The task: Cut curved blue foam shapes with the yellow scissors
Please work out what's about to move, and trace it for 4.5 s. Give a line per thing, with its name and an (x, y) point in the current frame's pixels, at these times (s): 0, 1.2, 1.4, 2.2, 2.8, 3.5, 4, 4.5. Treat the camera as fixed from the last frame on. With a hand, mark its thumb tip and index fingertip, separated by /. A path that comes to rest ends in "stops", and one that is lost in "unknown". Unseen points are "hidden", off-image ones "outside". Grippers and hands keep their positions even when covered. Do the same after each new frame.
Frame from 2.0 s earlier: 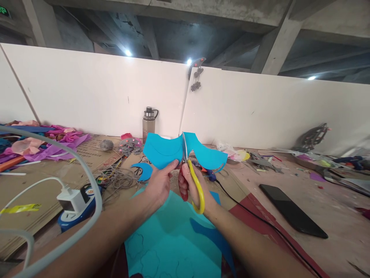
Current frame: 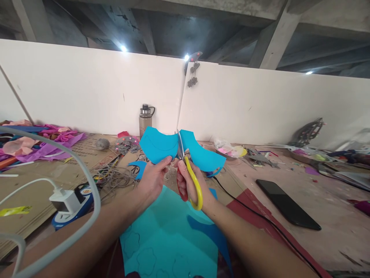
curved blue foam piece: (166, 147) (160, 139) (160, 139) (159, 136) (160, 136) (157, 135) (153, 130) (156, 132)
left hand: (171, 156)/(166, 156) (163, 150)/(159, 153) (163, 150)/(158, 153) (158, 147)/(153, 154) (153, 144)/(149, 148) (159, 145)/(153, 143) (158, 141)/(151, 138) (160, 142)/(154, 142)
right hand: (178, 158)/(178, 170) (176, 159)/(176, 172) (176, 160)/(175, 171) (174, 161)/(177, 175) (171, 166)/(174, 177) stops

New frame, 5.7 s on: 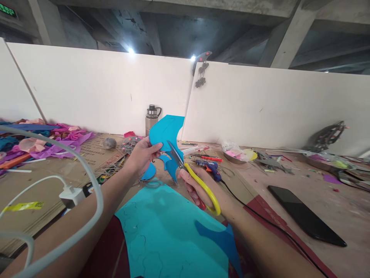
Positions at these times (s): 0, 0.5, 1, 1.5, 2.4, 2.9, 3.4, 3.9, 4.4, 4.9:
yellow and red handled scissors: (190, 175) (189, 175) (188, 174) (188, 175) (189, 175) (198, 167) (203, 160) (202, 161) (200, 162) (199, 163)
curved blue foam piece: (165, 132) (165, 134) (160, 129) (162, 130) (168, 135) (178, 117) (188, 116) (184, 118) stops
left hand: (166, 142)/(162, 143) (166, 143)/(162, 142) (161, 139)/(156, 137) (163, 140)/(157, 138) (168, 145)/(163, 141) (178, 129)/(173, 128) (188, 128)/(181, 129) (182, 130)/(178, 129) stops
right hand: (179, 168)/(183, 181) (177, 170)/(183, 182) (177, 171)/(185, 182) (180, 170)/(180, 180) (180, 165)/(180, 179) (189, 155)/(186, 170) (195, 150)/(195, 166) (193, 151)/(187, 165) (190, 154)/(186, 166) unknown

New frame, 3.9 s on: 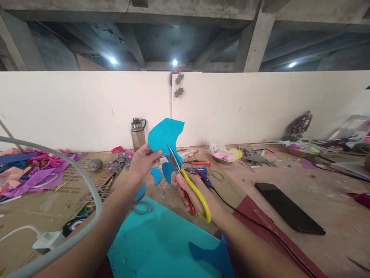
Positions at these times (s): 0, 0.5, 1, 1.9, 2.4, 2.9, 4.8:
left hand: (164, 150)/(160, 147) (163, 151)/(160, 149) (162, 152)/(159, 148) (160, 154)/(158, 148) (160, 155)/(159, 147) (159, 156)/(159, 147) (159, 151)/(158, 148)

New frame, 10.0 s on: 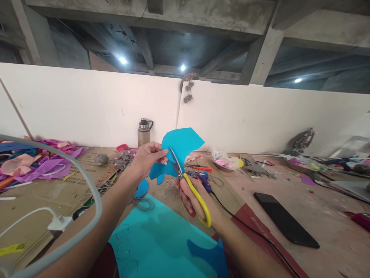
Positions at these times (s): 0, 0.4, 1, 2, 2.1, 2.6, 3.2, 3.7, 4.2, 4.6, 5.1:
right hand: (180, 178)/(182, 191) (180, 177)/(182, 190) (180, 175)/(179, 186) (179, 179)/(181, 191) (179, 179)/(181, 190) (179, 179)/(183, 191) (180, 178)/(176, 186) stops

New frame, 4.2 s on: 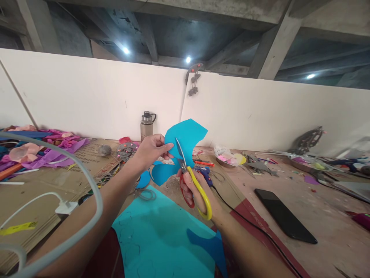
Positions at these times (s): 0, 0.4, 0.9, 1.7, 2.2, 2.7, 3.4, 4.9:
curved blue foam piece: (184, 137) (184, 137) (182, 138) (184, 140) (183, 140) (181, 144) stops
left hand: (179, 144)/(168, 147) (177, 144)/(171, 146) (172, 138)/(167, 145) (177, 142)/(169, 148) (176, 142)/(168, 147) (174, 140)/(166, 145) stops

